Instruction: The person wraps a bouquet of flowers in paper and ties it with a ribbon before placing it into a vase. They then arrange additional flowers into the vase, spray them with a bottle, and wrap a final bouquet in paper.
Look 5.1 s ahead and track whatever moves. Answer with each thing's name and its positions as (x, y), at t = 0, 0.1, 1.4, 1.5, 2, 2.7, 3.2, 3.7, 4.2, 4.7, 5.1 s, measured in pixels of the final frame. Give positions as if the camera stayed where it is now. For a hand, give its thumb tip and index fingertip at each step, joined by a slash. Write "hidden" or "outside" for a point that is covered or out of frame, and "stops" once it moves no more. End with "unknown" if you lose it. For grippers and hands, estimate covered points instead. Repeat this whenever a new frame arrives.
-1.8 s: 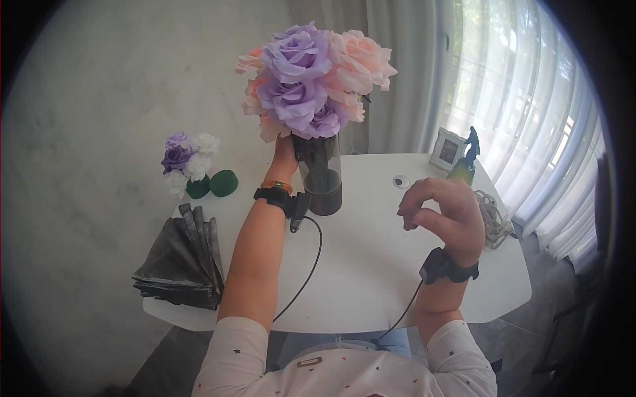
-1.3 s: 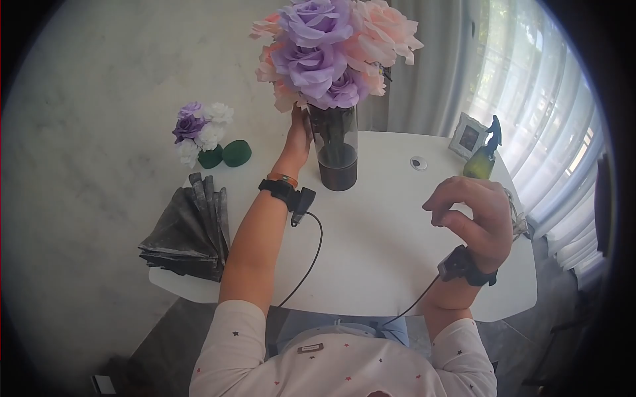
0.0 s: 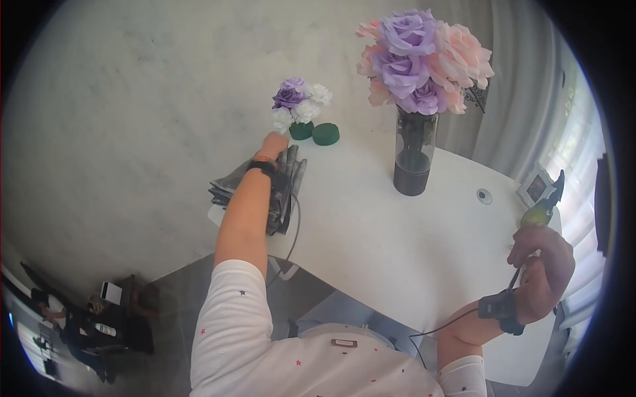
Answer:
gray wrapping paper sheet: (243, 189) (243, 189) (320, 157) (339, 175) (436, 245) (415, 259) (427, 255) (414, 257) stops
purple rose stem: (407, 67) (407, 67) (407, 67) (407, 67) (407, 67) (407, 67) (407, 67) (406, 63) (409, 64) (451, 67) (451, 68)
left hand: (285, 140)/(280, 142) (253, 150)/(251, 151) (295, 105)/(299, 106) (320, 118)/(323, 117) (416, 215)/(423, 211) (398, 231)/(401, 204) (423, 278)/(441, 234) (427, 179)/(414, 162) (409, 104)/(404, 96) (420, 102)/(416, 91) (430, 106)/(428, 95)
right hand: (532, 255)/(526, 240) (515, 256)/(513, 240) (476, 249)/(482, 232) (476, 255)/(482, 237) (460, 261)/(462, 247) (445, 277)/(446, 255) (458, 271)/(462, 246) (464, 239)/(463, 227) (426, 131)/(424, 121) (440, 111)/(451, 95) (444, 115)/(456, 100)

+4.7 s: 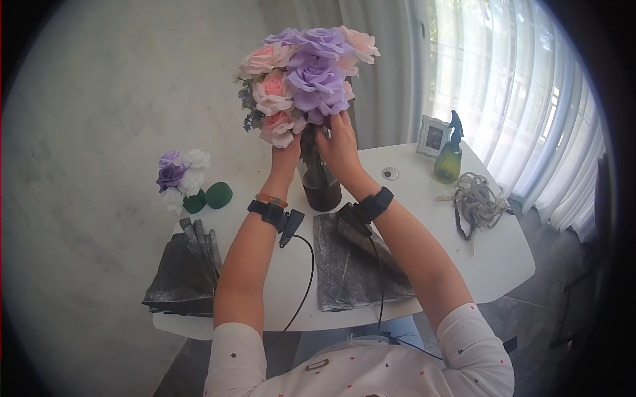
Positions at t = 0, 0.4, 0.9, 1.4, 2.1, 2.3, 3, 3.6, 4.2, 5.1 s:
purple rose stem: (318, 81) (319, 83) (311, 85) (294, 60) (307, 35) (328, 40) (383, 42) (398, 52) (386, 54) (384, 99)
white daisy sprig: hidden hidden hidden hidden hidden hidden (333, 32) (333, 32) (333, 32) (310, 28)
left hand: (297, 127)/(289, 117) (308, 126)/(302, 116) (299, 125)/(293, 116) (301, 126)/(290, 116) (301, 127)/(293, 117) (301, 127)/(290, 116) (309, 133)/(308, 126) (314, 126)/(305, 119) (311, 123)/(305, 112) (303, 125)/(298, 116)
right hand: (320, 127)/(326, 107) (325, 129)/(331, 109) (315, 128)/(319, 122) (306, 104)/(308, 96) (306, 66)/(304, 60) (317, 80)/(318, 68) (348, 86)/(350, 70) (340, 104)/(336, 101) (329, 111)/(326, 104) (339, 123)/(332, 116)

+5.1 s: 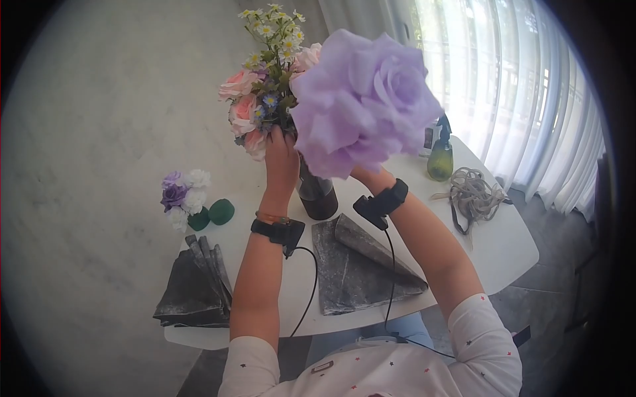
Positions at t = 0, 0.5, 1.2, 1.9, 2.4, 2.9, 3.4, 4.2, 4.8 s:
purple rose stem: (360, 107) (343, 77) (390, 47) (525, 95) (511, 91) (480, 72) (419, 51) (433, 53) (454, 50)
white daisy sprig: (275, 55) (271, 50) (278, 65) (256, 61) (260, 47) (213, 24) (526, 55) (437, 47) (438, 49)
left hand: (291, 139)/(286, 132) (290, 130)/(287, 131) (294, 136)/(292, 137) (281, 127)/(280, 121) (261, 112)/(266, 116) (225, 105)/(241, 105) (373, 139)/(375, 128) (350, 157)/(347, 154) (288, 159)/(284, 150)
right hand: (323, 134)/(317, 128) (303, 129)/(301, 128) (326, 96)/(315, 97) (490, 131)/(461, 116) (495, 125)/(470, 117) (482, 120)/(453, 108) (431, 123)/(411, 120) (429, 119)/(418, 117) (437, 114)/(423, 113)

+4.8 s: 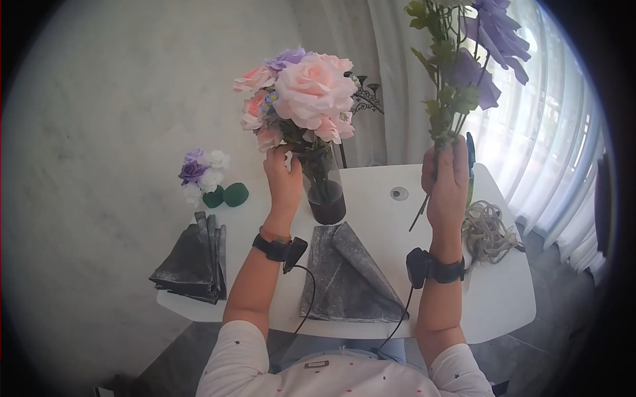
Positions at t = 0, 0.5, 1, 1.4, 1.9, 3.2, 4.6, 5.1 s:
purple rose stem: (479, 69) (388, 77) (344, 53) (364, 57) (308, 65) (331, 66) (374, 72) (422, 69)
white daisy sprig: (440, 65) (341, 72) (299, 54) (325, 60) (258, 77) (281, 76) (326, 83) (392, 65)
blue daisy sprig: hidden hidden hidden (255, 119) (255, 119) (255, 119) (255, 119) (304, 120)
left hand: (296, 159)/(294, 150) (298, 150)/(296, 146) (296, 140)/(294, 142) (305, 151)/(303, 147) (300, 147)/(302, 138) (315, 145)/(308, 136) (320, 150)/(318, 138) (356, 162)/(352, 143)
right hand: (448, 141)/(435, 137) (336, 175)/(328, 173) (322, 125)/(321, 125) (331, 123)/(331, 120) (319, 137)/(317, 126) (337, 133)/(336, 115) (340, 135)/(339, 129) (353, 130)/(347, 123)

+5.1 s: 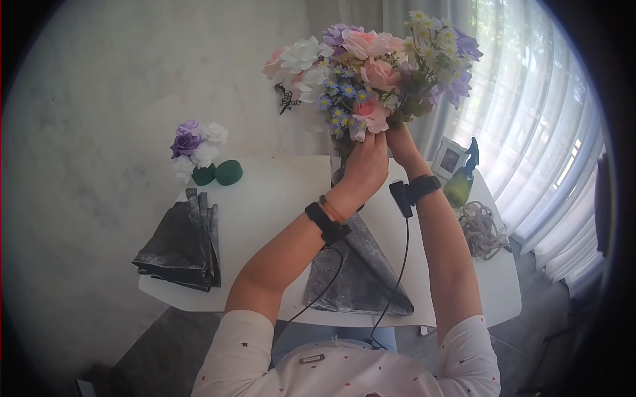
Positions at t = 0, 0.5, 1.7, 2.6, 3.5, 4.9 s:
purple rose stem: (452, 74) (463, 98) (436, 79) (439, 75) (430, 59) (530, 111)
white daisy sprig: (425, 65) (471, 88) (410, 62) (413, 64) (396, 45) (501, 103)
blue daisy sprig: (340, 99) (345, 103) (345, 91) (302, 65) (300, 59) (494, 92)
left hand: (381, 150)/(380, 130) (338, 138)/(338, 133) (344, 124)/(335, 110) (343, 114)/(336, 102) (341, 128)/(347, 124) (365, 176)/(329, 139)
right hand: (376, 118)/(371, 111) (390, 131)/(381, 129) (360, 131)/(358, 130) (370, 116)/(368, 107) (411, 147)/(408, 131) (497, 164)/(496, 142)

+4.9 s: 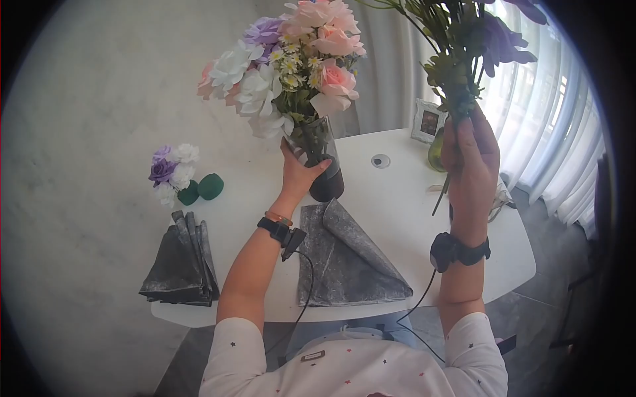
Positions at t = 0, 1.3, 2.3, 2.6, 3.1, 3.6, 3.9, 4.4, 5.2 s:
glass vase of flowers: (318, 159) (278, 148) stops
gray wrapping paper sheet: (348, 258) (348, 258) (384, 255) (388, 254) (393, 255) (393, 256) (394, 254) (392, 254) (387, 255)
purple rose stem: (492, 45) (495, 42) (475, 76) (422, 114) (385, 148) (375, 166) (374, 169) (368, 171) (364, 174)
white daisy sprig: (452, 45) (460, 45) (441, 93) (395, 119) (370, 159) (378, 169) (379, 168) (377, 169) (372, 168)
blue daisy sprig: (427, 30) (426, 25) (403, 85) (388, 144) (366, 177) (360, 181) (356, 182) (351, 182) (346, 183)
left hand: (331, 162)/(287, 133) (290, 187)/(268, 170) (368, 251)/(370, 240) (375, 248)/(401, 225) (408, 239)/(428, 220) (398, 235)/(418, 220) (392, 218)/(402, 194) (392, 209)/(401, 187) (391, 214)/(397, 188)
right hand: (464, 119)/(460, 92) (473, 116)/(472, 93) (487, 163)/(483, 138) (458, 190)/(452, 171) (429, 201)/(423, 192) (419, 206)/(413, 196) (420, 208)/(413, 196) (419, 210)/(412, 197) (405, 214)/(402, 204)

